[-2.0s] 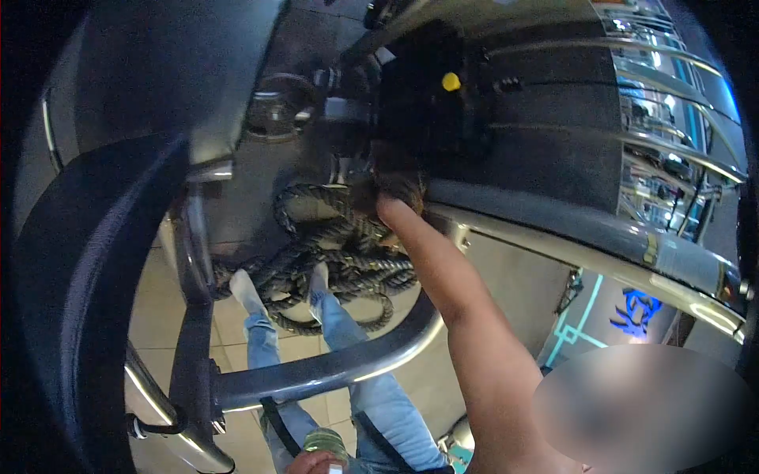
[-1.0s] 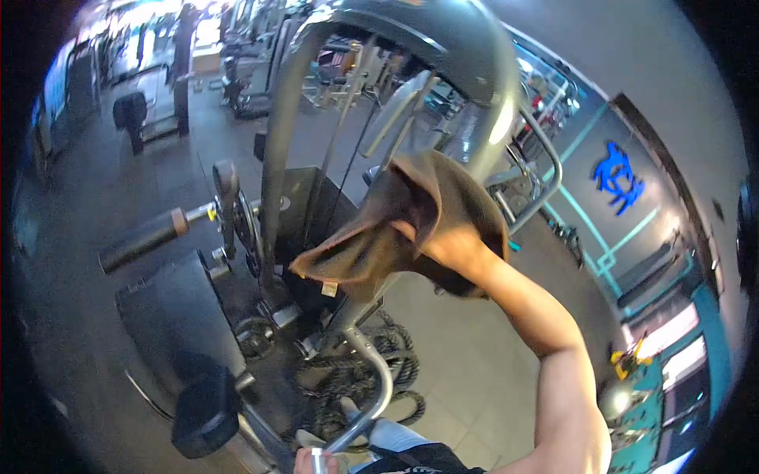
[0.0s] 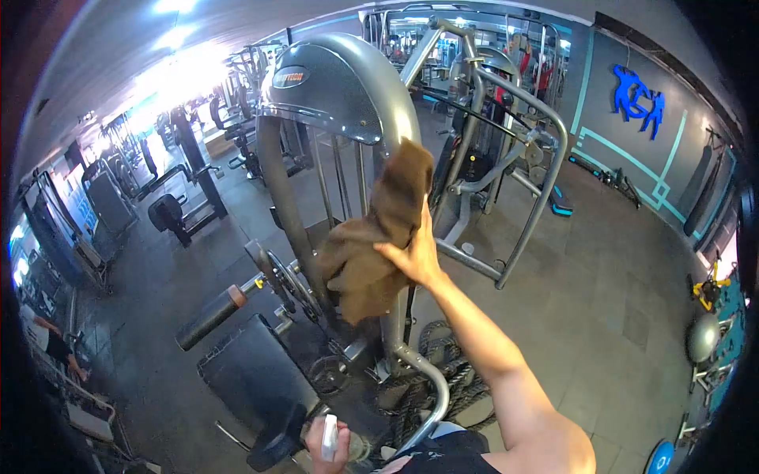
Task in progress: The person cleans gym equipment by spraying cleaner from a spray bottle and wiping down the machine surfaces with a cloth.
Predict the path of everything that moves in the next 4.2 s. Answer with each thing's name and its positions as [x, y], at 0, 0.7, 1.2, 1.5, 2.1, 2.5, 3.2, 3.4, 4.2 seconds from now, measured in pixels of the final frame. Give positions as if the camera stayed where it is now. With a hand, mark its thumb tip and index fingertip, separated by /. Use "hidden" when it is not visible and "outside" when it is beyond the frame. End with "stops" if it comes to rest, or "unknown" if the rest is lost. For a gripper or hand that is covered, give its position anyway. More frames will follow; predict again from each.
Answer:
brown cleaning cloth: [377, 237] [451, 276] [441, 315] [415, 344] [445, 220] [376, 139] [372, 146] [369, 147] [322, 96]
spray bottle of yellow cleaner: [342, 443] [411, 359] [380, 365] [436, 397] [402, 305] [311, 233] [295, 170] [296, 166] [303, 368]
left hand: [344, 427]/[340, 423] [426, 348]/[425, 336] [409, 342]/[398, 338] [452, 391]/[447, 375] [419, 264]/[420, 243] [320, 189]/[315, 186] [305, 116]/[302, 108] [308, 111]/[306, 104] [308, 356]/[307, 357]
right hand: [381, 238]/[422, 186] [427, 317]/[426, 252] [475, 286]/[486, 284] [428, 329]/[420, 318] [457, 159]/[437, 119] [352, 126]/[368, 76] [362, 150]/[393, 92] [357, 144]/[386, 87] [300, 101]/[301, 58]

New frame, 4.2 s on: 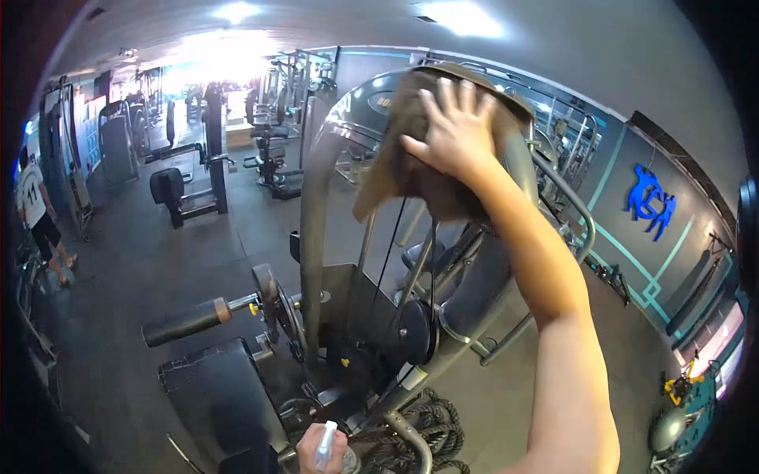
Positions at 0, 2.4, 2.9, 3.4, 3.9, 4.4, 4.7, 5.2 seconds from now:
brown cleaning cloth: [439, 148] [465, 179] [483, 347] [444, 351] [450, 328] [401, 390] [442, 335] [511, 230]
spray bottle of yellow cleaner: [334, 450] outside outside outside outside [531, 453] [547, 422] [544, 365]
left hand: [343, 439]/[338, 439] outside outside outside outside [525, 460]/[521, 464] [542, 423]/[538, 429] [545, 359]/[534, 370]
right hand: [410, 142]/[430, 91] [483, 146]/[486, 127] [474, 330]/[474, 301] [472, 302]/[514, 269] [492, 269]/[512, 234] [402, 412]/[386, 385] [453, 357]/[432, 324] [507, 236]/[520, 181]

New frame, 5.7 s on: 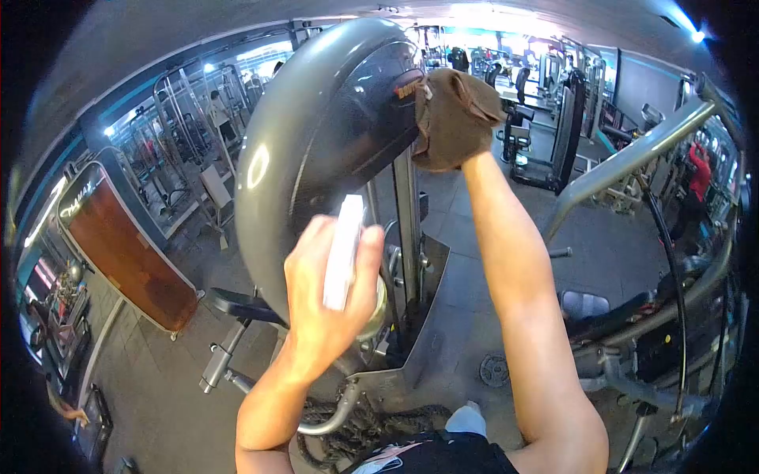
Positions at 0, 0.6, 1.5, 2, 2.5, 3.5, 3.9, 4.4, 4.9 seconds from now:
brown cleaning cloth: [457, 118] [486, 148] [305, 147] [409, 74] [377, 61] [298, 189] [297, 283] [317, 318] [336, 342]
spray bottle of yellow cleaner: [359, 284] [441, 167] [387, 419] hidden hidden [344, 460] [337, 473] outside outside
left hand: [372, 235]/[364, 244] [451, 111]/[433, 123] [379, 405]/[366, 403] [367, 403]/[358, 409] [362, 394]/[358, 402] [327, 441]/[326, 447] [324, 461]/[327, 466] outside [306, 469]/[299, 473]
right hand: [422, 108]/[432, 76] [461, 135]/[470, 112] [259, 207]/[275, 105] [388, 60]/[387, 62] [392, 30]/[384, 34] [238, 187]/[262, 114] [286, 255]/[280, 231] [284, 338]/[299, 299] [312, 337]/[327, 310]

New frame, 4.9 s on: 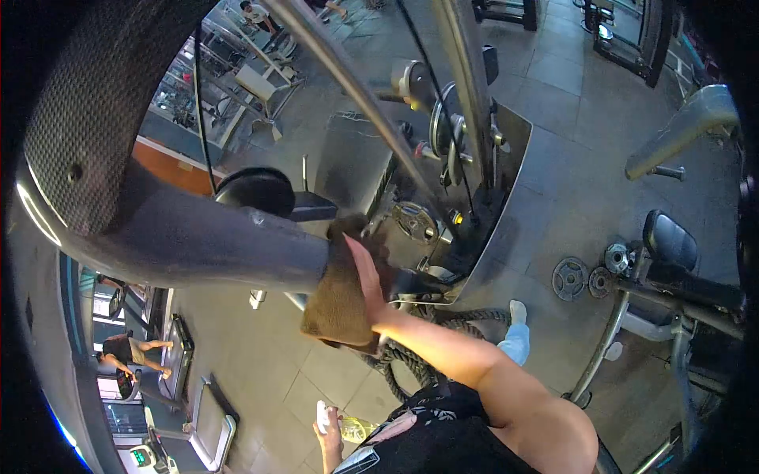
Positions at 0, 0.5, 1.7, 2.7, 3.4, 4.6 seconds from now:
brown cleaning cloth: [344, 284] [284, 169] [362, 252] [437, 227] outside [475, 276]
spray bottle of yellow cleaner: [346, 427] [350, 439] [353, 438] [408, 417] [432, 400] [428, 430]
left hand: [330, 408]/[325, 408] [334, 423]/[336, 421] [341, 424]/[343, 422] [388, 401]/[385, 400] [407, 391]/[406, 392] [400, 425]/[404, 424]
right hand: [310, 281]/[332, 236] [236, 168]/[233, 161] [362, 242]/[362, 250] [440, 218]/[435, 205] outside [493, 249]/[478, 269]

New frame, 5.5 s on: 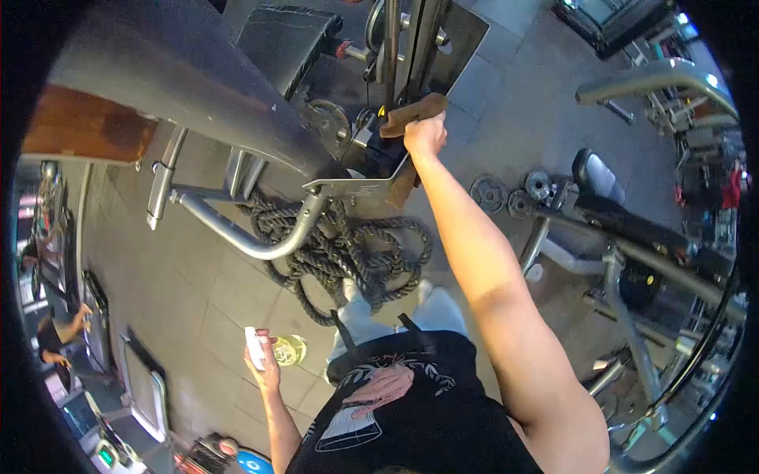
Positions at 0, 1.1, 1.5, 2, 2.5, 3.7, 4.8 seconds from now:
brown cleaning cloth: [412, 124] [412, 114] [414, 116] [414, 122] [414, 122] [423, 177] [408, 203]
spray bottle of yellow cleaner: [277, 350] [346, 357] [323, 367] [355, 394] [336, 402] [362, 231] [335, 278]
left hand: [264, 336]/[265, 333] [334, 341]/[330, 339] [315, 354]/[314, 351] [343, 382]/[342, 380] [325, 389]/[323, 389] [365, 219]/[360, 219] [337, 271]/[336, 271]
right hand: [411, 124]/[446, 110] [410, 116]/[449, 102] [416, 111]/[452, 100] [418, 111]/[452, 100] [415, 109]/[452, 99] [391, 160]/[390, 141] [335, 158]/[373, 179]

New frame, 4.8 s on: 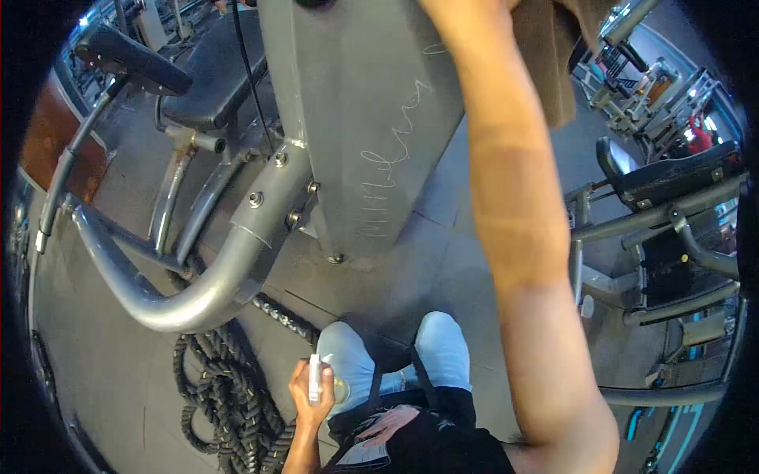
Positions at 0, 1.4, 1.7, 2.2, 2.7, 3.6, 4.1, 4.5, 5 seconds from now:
brown cleaning cloth: [560, 53] outside [454, 21] [398, 169] [310, 132] [344, 71] [324, 56] [319, 136] [373, 144]
spray bottle of yellow cleaner: [327, 384] [338, 330] [377, 272] [406, 315] [398, 316] [403, 317] [398, 314] [393, 311] [394, 322]
left hand: [328, 369]/[327, 371] [370, 322]/[368, 308] [389, 255]/[381, 253] [416, 306]/[409, 302] [410, 306]/[405, 303] [415, 310]/[410, 309] [412, 307]/[405, 305] [405, 305]/[397, 304] [408, 313]/[401, 308]

